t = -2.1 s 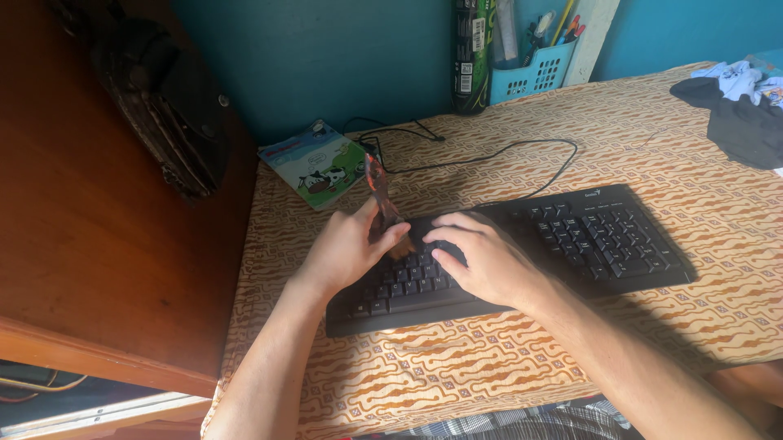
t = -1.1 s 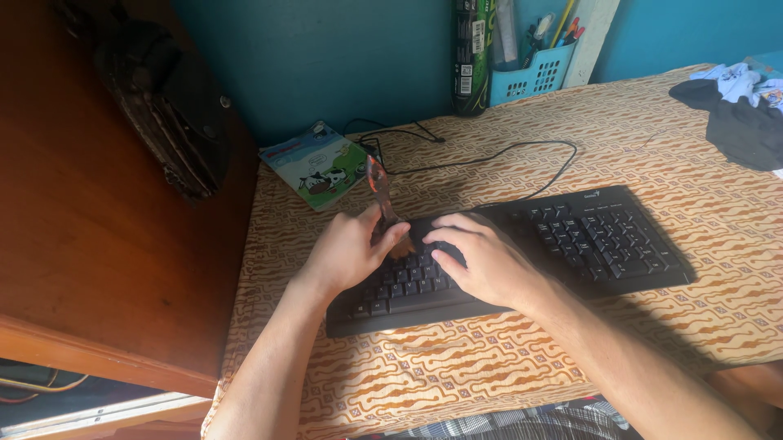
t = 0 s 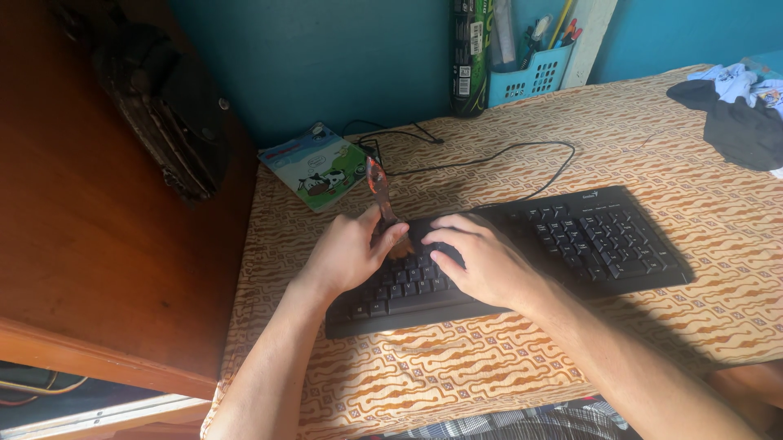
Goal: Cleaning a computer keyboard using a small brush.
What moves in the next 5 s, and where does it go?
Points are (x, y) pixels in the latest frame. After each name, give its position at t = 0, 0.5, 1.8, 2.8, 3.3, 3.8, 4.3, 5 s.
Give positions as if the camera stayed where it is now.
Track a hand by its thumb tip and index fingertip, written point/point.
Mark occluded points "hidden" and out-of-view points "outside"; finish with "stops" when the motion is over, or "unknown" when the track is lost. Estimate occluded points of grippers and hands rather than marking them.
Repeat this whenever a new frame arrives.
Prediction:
small paintbrush with red-brown handle: (387, 210) (387, 209) (388, 210) (377, 208) (376, 208) (374, 207) (365, 202) (368, 215)
left hand: (405, 229)/(388, 217) (404, 229)/(388, 221) (405, 229)/(390, 218) (398, 225)/(378, 231) (395, 224)/(378, 230) (388, 216)/(373, 218) (376, 211)/(362, 215) (382, 226)/(371, 234)

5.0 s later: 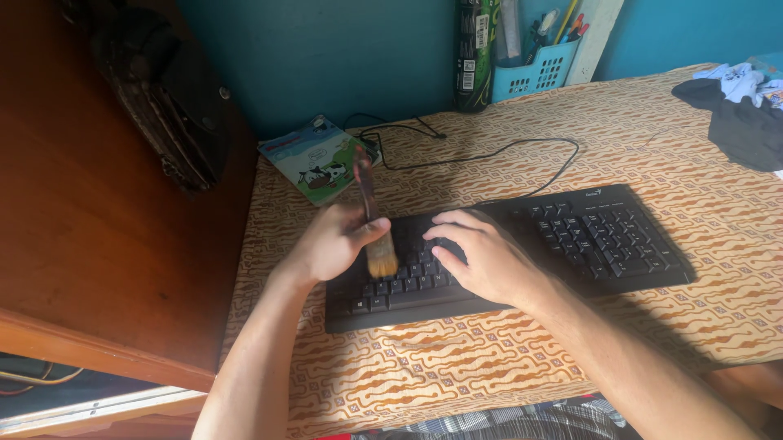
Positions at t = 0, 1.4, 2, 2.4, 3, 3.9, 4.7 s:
small paintbrush with red-brown handle: (371, 210) (348, 209) (332, 191) (351, 204) (436, 197) (461, 205) (474, 208)
left hand: (385, 221)/(374, 230) (364, 222)/(357, 234) (348, 200)/(336, 203) (371, 213)/(372, 210) (422, 235)/(416, 199) (410, 239)/(407, 227) (410, 240)/(407, 231)
right hand: (434, 252)/(429, 237) (436, 251)/(429, 236) (436, 253)/(431, 237) (439, 249)/(433, 224) (436, 242)/(451, 218) (445, 236)/(449, 200) (452, 229)/(461, 208)

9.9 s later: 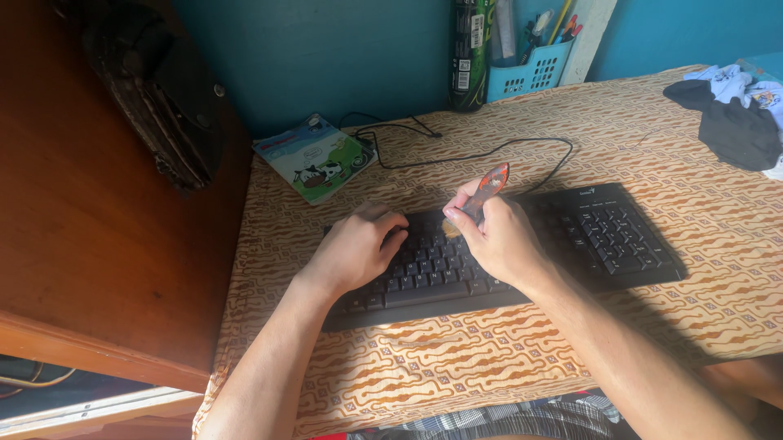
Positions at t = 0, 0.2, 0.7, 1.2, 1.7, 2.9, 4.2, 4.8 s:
small paintbrush with red-brown handle: (476, 200) (477, 201) (495, 187) (543, 170) (480, 194) (475, 215) (517, 180) (455, 211)
left hand: (404, 237)/(402, 228) (404, 237)/(402, 228) (404, 237)/(402, 227) (404, 237)/(402, 227) (405, 238)/(402, 227) (404, 239)/(403, 229) (522, 232)/(499, 208) (477, 250)/(475, 236)
right hand: (450, 213)/(456, 207) (452, 213)/(459, 206) (473, 197)/(480, 192) (515, 182)/(527, 178) (453, 202)/(464, 200) (454, 231)/(465, 233) (509, 218)/(502, 194) (501, 218)/(501, 211)

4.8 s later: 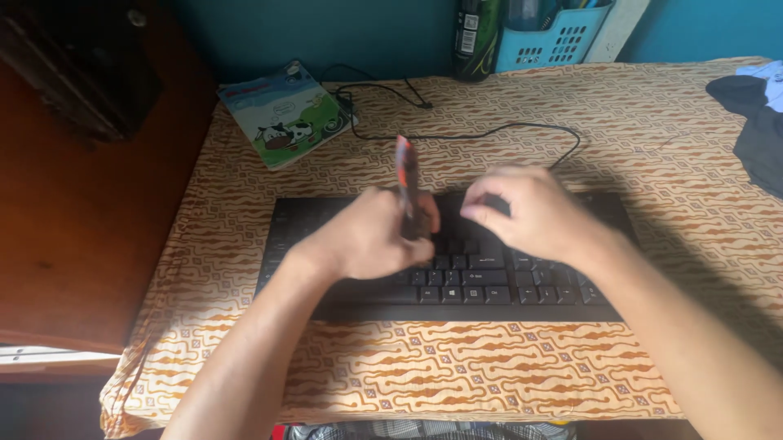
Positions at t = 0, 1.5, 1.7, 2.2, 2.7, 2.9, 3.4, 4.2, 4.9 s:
small paintbrush with red-brown handle: (410, 199) (335, 145) (326, 174) (346, 198) (347, 193) (347, 198) (376, 249) (369, 228) (353, 203)
left hand: (426, 249)/(429, 230) (351, 150)/(356, 169) (342, 177)/(341, 198) (356, 206)/(351, 227) (360, 199)/(356, 220) (363, 208)/(360, 228) (384, 265)/(382, 272) (379, 241)/(383, 247) (364, 214)/(376, 224)
right hand: (468, 213)/(470, 204) (462, 245)/(439, 238) (463, 247)/(439, 238) (461, 250)/(437, 239) (432, 293)/(405, 268) (454, 260)/(436, 240) (446, 259)/(429, 231) (431, 275)/(399, 235) (481, 236)/(460, 169)

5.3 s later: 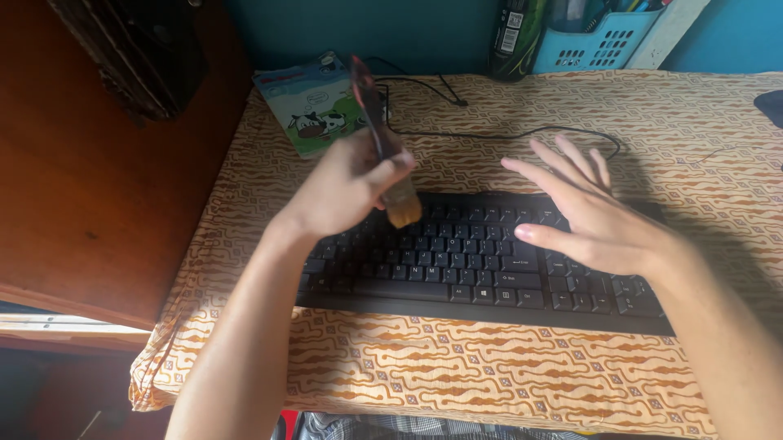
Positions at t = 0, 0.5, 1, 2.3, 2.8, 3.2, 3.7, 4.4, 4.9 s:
small paintbrush with red-brown handle: (383, 143) (460, 198) (403, 180) (420, 179) (422, 166) (445, 189) (398, 162) (388, 159) (420, 169)
left hand: (411, 162)/(408, 165) (483, 223)/(475, 221) (415, 198)/(411, 200) (427, 205)/(424, 194) (436, 188)/(432, 176) (472, 211)/(465, 201) (411, 182)/(412, 178) (395, 174)/(385, 179) (456, 182)/(447, 181)
right hand: (513, 239)/(504, 158) (498, 253)/(490, 187) (502, 257)/(476, 211) (480, 253)/(475, 246) (492, 230)/(493, 221) (501, 226)/(500, 216) (504, 216)/(500, 208) stops

